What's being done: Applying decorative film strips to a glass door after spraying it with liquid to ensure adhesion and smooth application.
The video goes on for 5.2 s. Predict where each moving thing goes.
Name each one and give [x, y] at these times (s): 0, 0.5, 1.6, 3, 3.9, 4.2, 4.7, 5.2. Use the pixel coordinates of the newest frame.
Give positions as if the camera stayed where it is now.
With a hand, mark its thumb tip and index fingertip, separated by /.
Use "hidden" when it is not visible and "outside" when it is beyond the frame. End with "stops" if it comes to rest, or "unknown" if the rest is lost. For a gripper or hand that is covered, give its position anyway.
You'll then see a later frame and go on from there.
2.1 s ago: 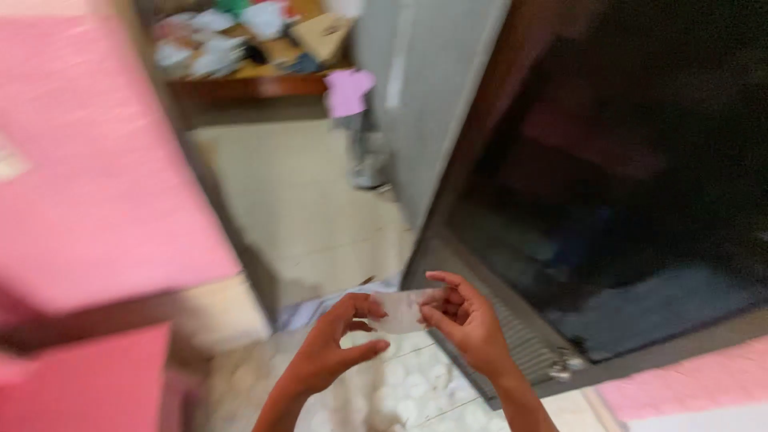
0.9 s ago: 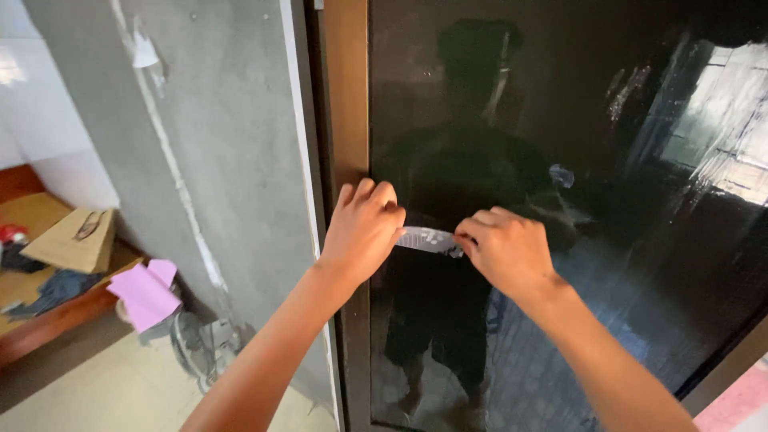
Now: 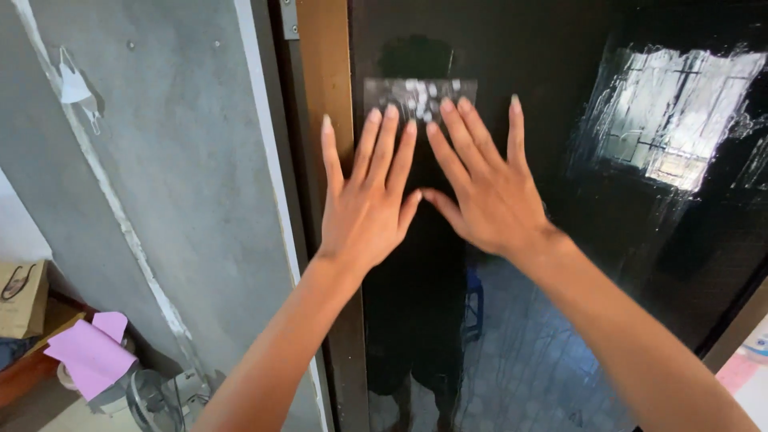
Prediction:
short leaf-and-berry patterned film strip: [420, 102] [410, 10] [408, 7] [408, 11] stops
left hand: [422, 187]/[414, 124] [431, 120]/[403, 37] [427, 118]/[400, 31] [388, 97]/[365, 24] [369, 115]/[354, 45] [374, 118]/[354, 49] [390, 110]/[387, 35] [397, 113]/[387, 35]
right hand: [421, 191]/[429, 124] [422, 100]/[417, 32] [422, 95]/[417, 27] [458, 81]/[458, 18] [444, 107]/[453, 41] [444, 109]/[453, 41] [445, 108]/[454, 42] [449, 110]/[458, 49]

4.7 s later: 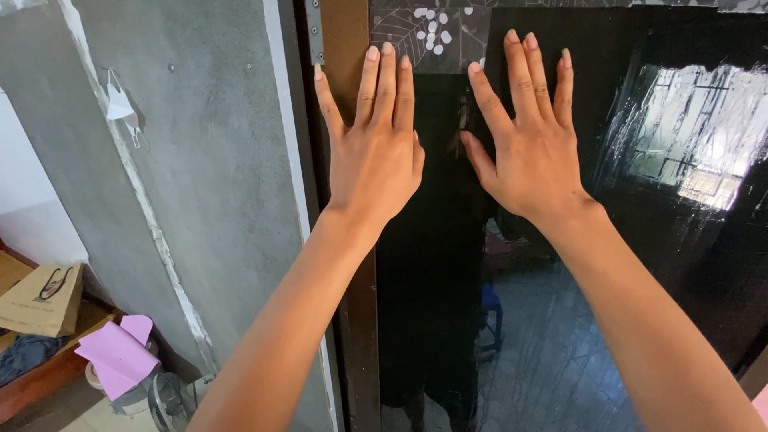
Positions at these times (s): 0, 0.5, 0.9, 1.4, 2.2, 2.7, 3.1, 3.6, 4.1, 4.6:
long leaf-and-berry patterned film strip: hidden hidden hidden hidden hidden hidden hidden outside [533, 411] [524, 255]
left hand: [408, 128]/[406, 59] [414, 131]/[405, 60] [394, 362]/[378, 309] outside unknown
right hand: [461, 126]/[470, 65] [465, 128]/[473, 71] [475, 403]/[459, 375] outside unknown

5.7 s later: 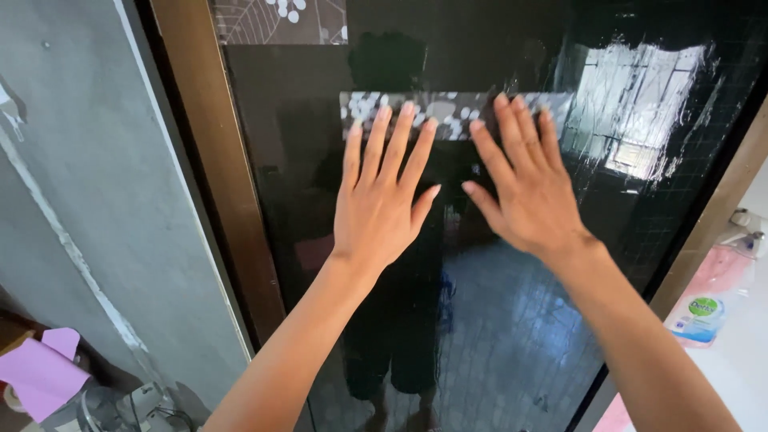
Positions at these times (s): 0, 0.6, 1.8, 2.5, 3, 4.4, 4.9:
long leaf-and-berry patterned film strip: [456, 116] [491, 28] [477, 0] outside outside outside [497, 9]
left hand: [440, 184]/[433, 122] [477, 123]/[462, 36] [469, 112]/[448, 11] [469, 112]/[448, 9] [470, 112]/[449, 8] [469, 112]/[450, 8] [383, 102]/[349, 29]
right hand: [462, 183]/[474, 121] [484, 109]/[507, 32] [472, 95]/[495, 9] [471, 96]/[495, 6] [472, 96]/[498, 5] [473, 95]/[498, 4] [506, 125]/[542, 54]

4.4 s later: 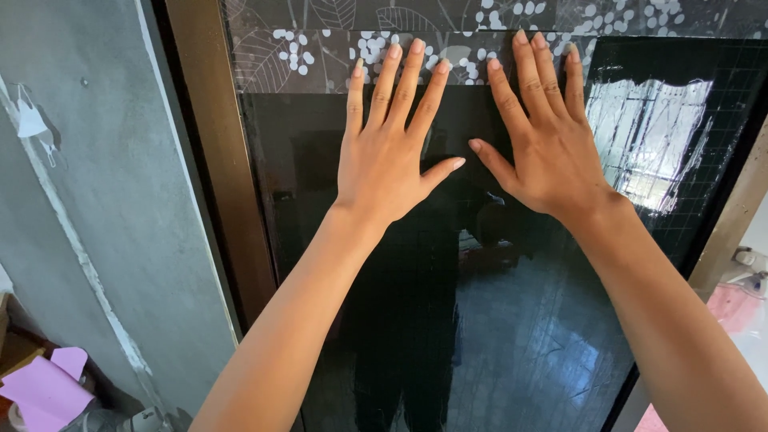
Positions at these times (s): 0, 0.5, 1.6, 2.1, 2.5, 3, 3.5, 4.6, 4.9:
long leaf-and-berry patterned film strip: [470, 58] [469, 80] stops
left hand: [466, 154]/[446, 63] [384, 145]/[353, 81] [354, 334]/[338, 280] unknown
right hand: [468, 139]/[489, 61] [501, 166]/[531, 105] [510, 338]/[516, 288] unknown

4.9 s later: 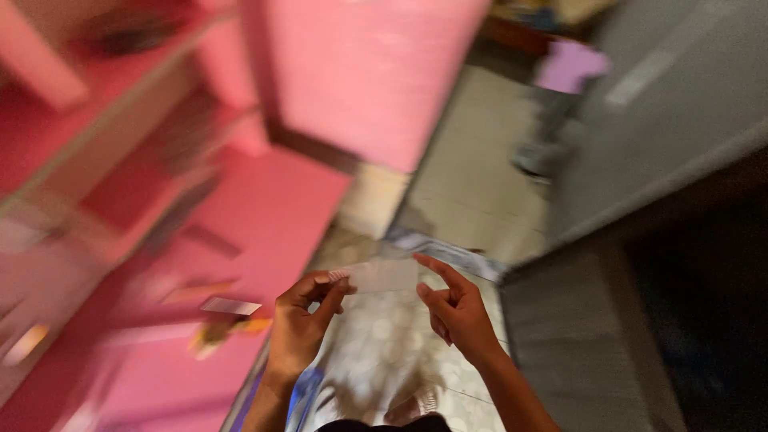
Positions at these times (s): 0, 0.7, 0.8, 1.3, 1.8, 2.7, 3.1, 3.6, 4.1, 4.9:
short branch-patterned film strip: [379, 276] outside outside outside outside hidden hidden hidden hidden hidden
left hand: [344, 285]/[347, 277] outside outside outside outside unknown
right hand: [419, 287]/[412, 259] outside outside outside outside unknown

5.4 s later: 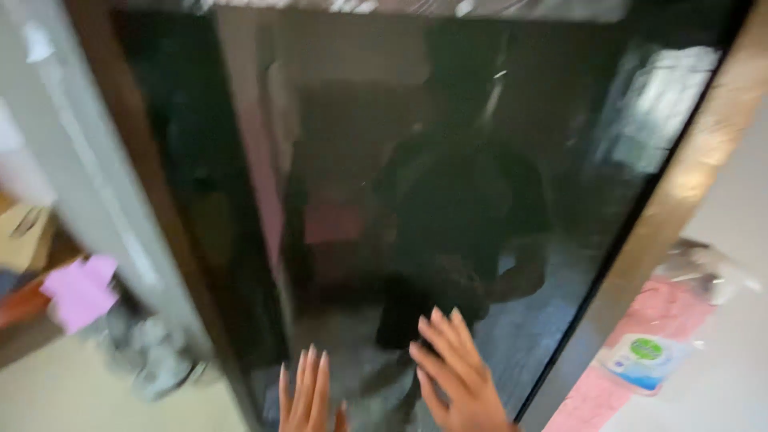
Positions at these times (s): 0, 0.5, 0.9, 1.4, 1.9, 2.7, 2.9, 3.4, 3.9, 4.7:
small berry-patterned film strip: hidden hidden hidden hidden hidden outside outside [463, 294] [580, 122] [595, 58]
left hand: [346, 401]/[325, 360] outside unknown
right hand: [422, 369]/[411, 347] outside outside unknown

